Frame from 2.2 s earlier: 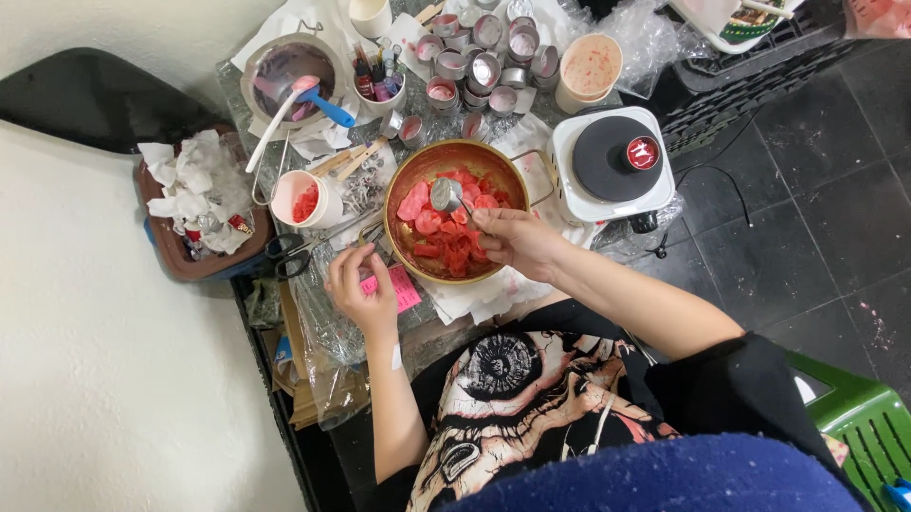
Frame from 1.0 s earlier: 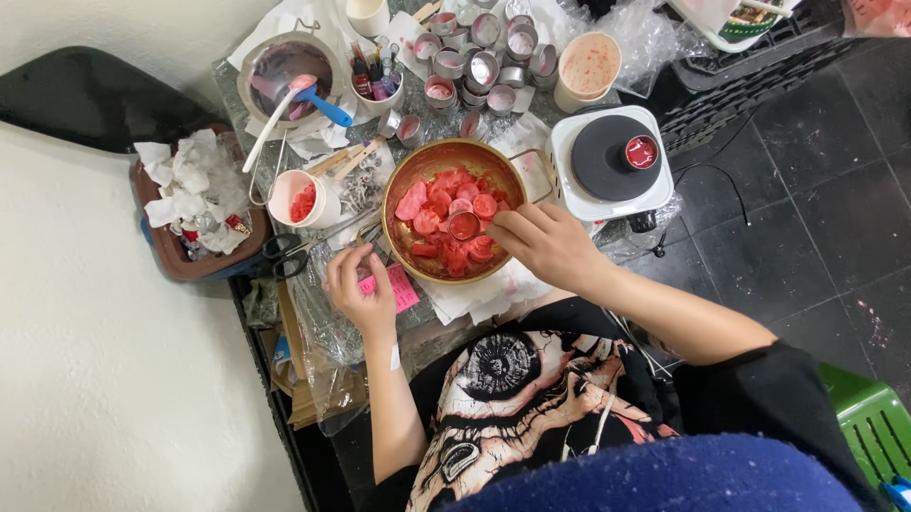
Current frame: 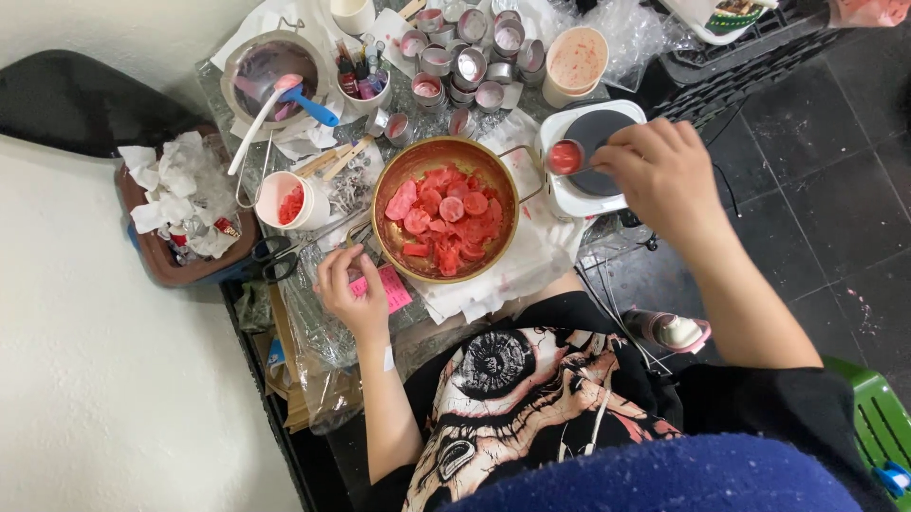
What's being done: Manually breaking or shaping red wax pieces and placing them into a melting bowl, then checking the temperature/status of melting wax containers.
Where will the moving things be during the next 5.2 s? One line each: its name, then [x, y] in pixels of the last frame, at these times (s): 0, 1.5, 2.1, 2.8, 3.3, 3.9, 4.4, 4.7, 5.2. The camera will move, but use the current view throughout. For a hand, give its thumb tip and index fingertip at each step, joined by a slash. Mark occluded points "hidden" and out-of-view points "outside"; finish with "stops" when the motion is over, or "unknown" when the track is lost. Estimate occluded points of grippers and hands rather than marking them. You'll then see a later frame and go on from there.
small metal tealight tin with red wax: [565, 156] [592, 157] stops
small metal tealight tin with red wax: [629, 146] [629, 146] [631, 137] [427, 218] [419, 203] [440, 182] [433, 214] [423, 132] [397, 118]
metal tweezers: [592, 168] [654, 154] [656, 148] [454, 220] [447, 212] [467, 195] [462, 217] hidden hidden
left hand: [364, 257]/[359, 249] [363, 255]/[359, 247] [363, 255]/[357, 248] [361, 259]/[358, 252] [362, 258]/[358, 251] [364, 259]/[340, 244] [367, 258]/[352, 246] stops
right hand: [601, 170]/[596, 162] [656, 156]/[660, 149] [660, 150]/[668, 148] [464, 221]/[467, 212] [456, 214]/[452, 216] [476, 197]/[473, 207] [468, 220]/[469, 208] [446, 137]/[449, 126] [430, 108]/[424, 98]

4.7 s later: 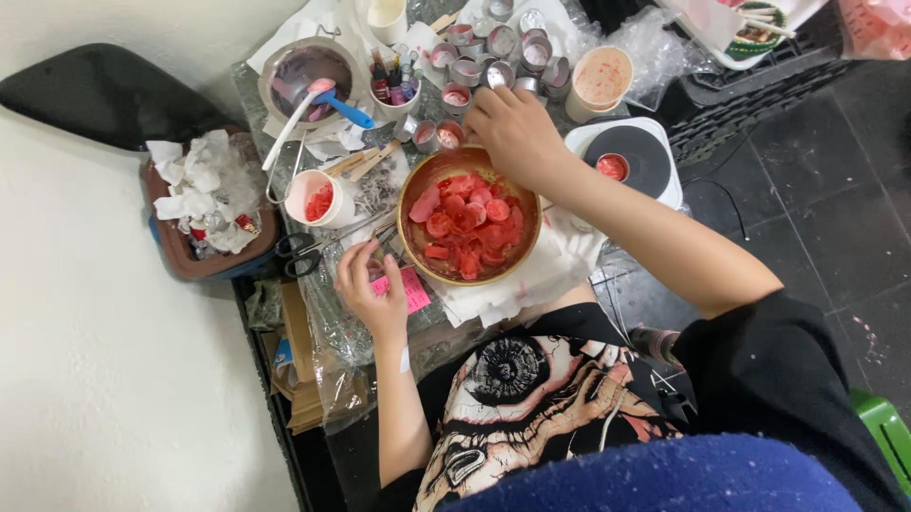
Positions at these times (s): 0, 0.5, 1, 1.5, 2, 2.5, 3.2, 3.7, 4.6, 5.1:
small metal tealight tin with red wax: [448, 135] [422, 121] stops
metal tweezers: hidden hidden hidden [533, 228] [510, 237] [488, 245] [340, 278] [348, 267] stops
pink-handled needle tool: hidden hidden hidden [389, 295] [438, 294] [495, 291] [586, 232] [655, 187] [648, 186] [648, 185]
left hand: [389, 256]/[376, 244] [389, 256]/[376, 242] [382, 259]/[370, 243] [397, 289]/[384, 279] [416, 285]/[398, 280] [469, 261]/[468, 254] [310, 271]/[325, 262] [336, 260]/[342, 253] stops
right hand: [471, 141]/[474, 130] [455, 113]/[450, 103] [591, 146]/[597, 130] [537, 239]/[536, 220] [500, 265]/[483, 262] [499, 262]/[491, 273] [621, 205]/[627, 194] [669, 185]/[659, 189] [656, 182]/[648, 191] [654, 181]/[647, 190]

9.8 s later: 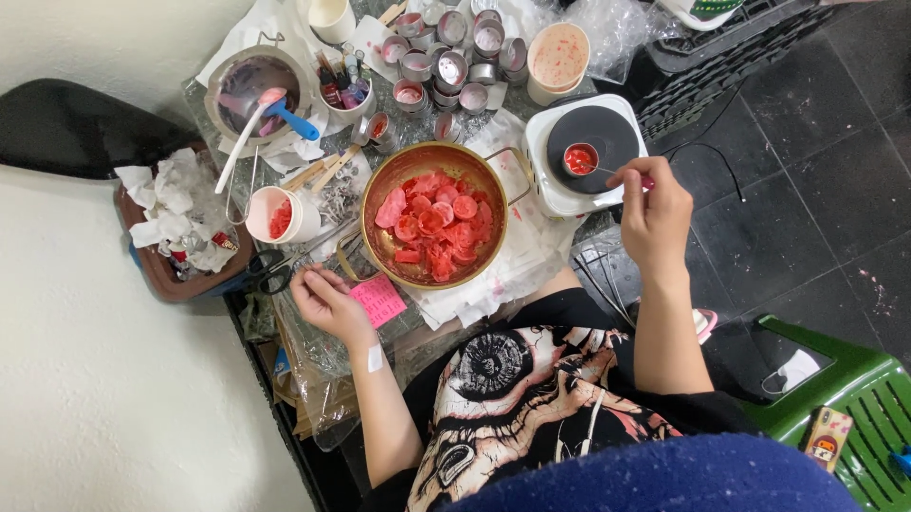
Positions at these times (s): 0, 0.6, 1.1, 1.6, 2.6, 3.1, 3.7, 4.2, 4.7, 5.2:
metal tweezers: [322, 276] [323, 276] [316, 273] [312, 274] [336, 274] [336, 274] [321, 284] [393, 285] [471, 286] [490, 280]
pink-handled needle tool: [623, 175] [633, 176] [639, 176] [610, 188] [545, 225] [542, 240] [543, 221] [460, 273] [461, 295] [468, 283]
left hand: [307, 273]/[319, 267] [308, 273]/[319, 267] [302, 276]/[308, 264] [316, 270]/[310, 259] [341, 259]/[347, 260] [341, 259]/[347, 260] [329, 269]/[311, 261] [446, 277]/[450, 269] [445, 290]/[452, 293] [454, 279]/[466, 285]
right hand: [630, 167]/[625, 173] [638, 167]/[637, 174] [651, 169]/[647, 176] [629, 183]/[616, 186] [556, 224]/[550, 218] [549, 242]/[556, 237] [567, 229]/[560, 224] [473, 284]/[468, 283] [452, 303]/[465, 276] [486, 289]/[480, 275]

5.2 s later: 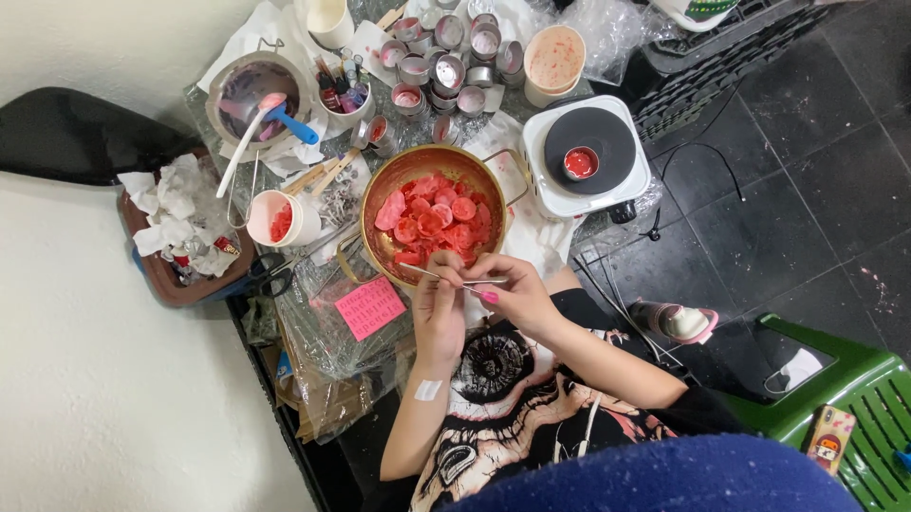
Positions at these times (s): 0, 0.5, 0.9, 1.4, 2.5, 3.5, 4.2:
small metal tealight tin with red wax: [579, 164] [579, 164] [579, 164] [576, 163] [567, 165] [427, 201] [428, 204]
metal tweezers: [481, 282] [573, 227] [649, 169] [611, 167] [598, 175] [456, 206] [457, 210]
pink-handled needle tool: [458, 286] [395, 281] [318, 263] [315, 268] [319, 268] stops
left hand: [444, 282]/[456, 287] [366, 274]/[386, 279] [320, 270]/[326, 259] [319, 276]/[327, 267] [322, 272]/[331, 265] stops
right hand: [478, 291]/[471, 277] [545, 226]/[548, 221] [635, 173]/[644, 160] [593, 175]/[607, 162] [584, 176]/[595, 166] [470, 204]/[466, 209] [470, 206]/[456, 214]

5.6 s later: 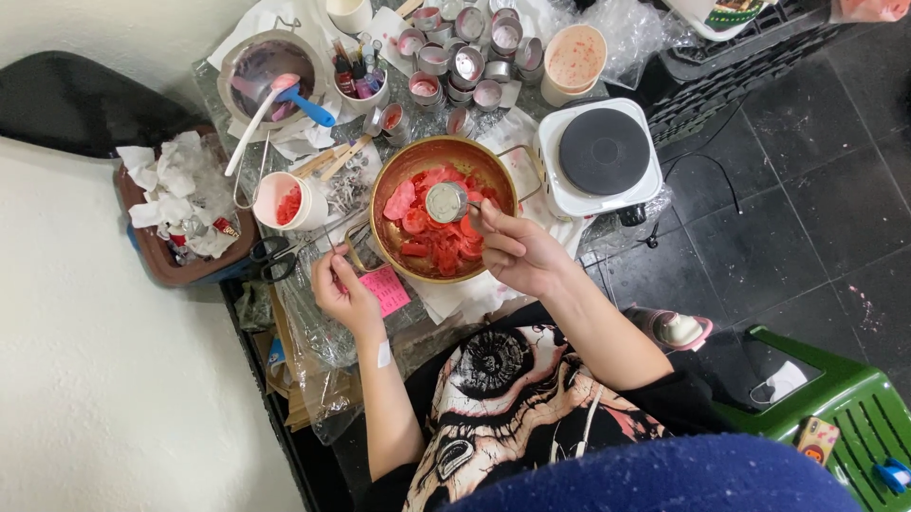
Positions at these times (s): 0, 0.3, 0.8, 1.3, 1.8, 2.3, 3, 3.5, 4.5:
small metal tealight tin with red wax: [446, 202] [450, 200] [452, 204] [450, 204] [440, 207] [415, 112] [376, 112] stops
metal tweezers: [477, 208] [479, 210] [480, 210] [478, 209] [478, 205] [441, 110] [411, 105] [432, 198] [433, 244]
pink-handled needle tool: [333, 249] [334, 250] [334, 251] [335, 251] [336, 250] [342, 248] [345, 246] [339, 248] [349, 274]
left hand: [337, 256]/[346, 251] [336, 257]/[344, 251] [337, 257]/[345, 251] [336, 256]/[346, 251] [338, 255]/[347, 250] [344, 255]/[348, 248] [348, 256]/[350, 249] [344, 255]/[348, 248] [436, 249]/[431, 240]
right hand: [492, 205]/[487, 208] [492, 206]/[485, 212] [493, 206]/[488, 210] [491, 206]/[486, 208] [485, 208]/[480, 209] [432, 116]/[443, 100] [406, 111]/[411, 88] [447, 212]/[446, 209] [458, 262]/[443, 259]

